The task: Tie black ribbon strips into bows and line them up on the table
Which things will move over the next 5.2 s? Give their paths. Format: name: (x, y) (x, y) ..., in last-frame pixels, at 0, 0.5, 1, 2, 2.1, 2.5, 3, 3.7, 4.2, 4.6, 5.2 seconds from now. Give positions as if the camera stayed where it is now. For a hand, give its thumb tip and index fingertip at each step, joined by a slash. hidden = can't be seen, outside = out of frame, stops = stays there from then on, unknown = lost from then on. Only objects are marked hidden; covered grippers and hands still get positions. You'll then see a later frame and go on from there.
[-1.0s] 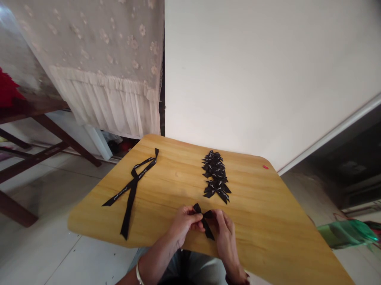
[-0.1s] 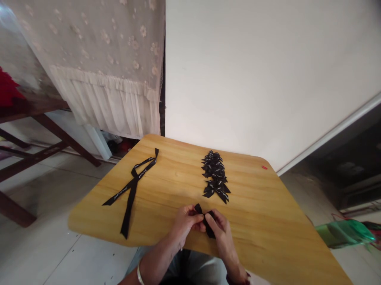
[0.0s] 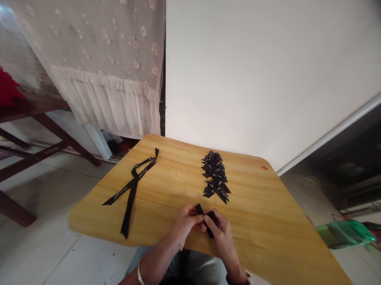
left hand: (207, 216)/(203, 214) (201, 210)/(199, 210) (208, 215)/(204, 214) (206, 216)/(202, 216) (205, 215)/(201, 216) (205, 216)/(203, 213) (207, 217)/(205, 215) (201, 208)/(203, 214) (199, 206)/(201, 212) (210, 217)/(205, 220) (206, 216)/(204, 220)
right hand: (205, 215)/(205, 221) (211, 213)/(208, 215) (207, 214)/(207, 219) (206, 216)/(208, 223) (206, 217)/(207, 222) (210, 214)/(209, 220) (210, 215)/(210, 224) (211, 215)/(210, 225) (212, 214)/(212, 225) (211, 215)/(210, 224) (213, 214)/(210, 219)

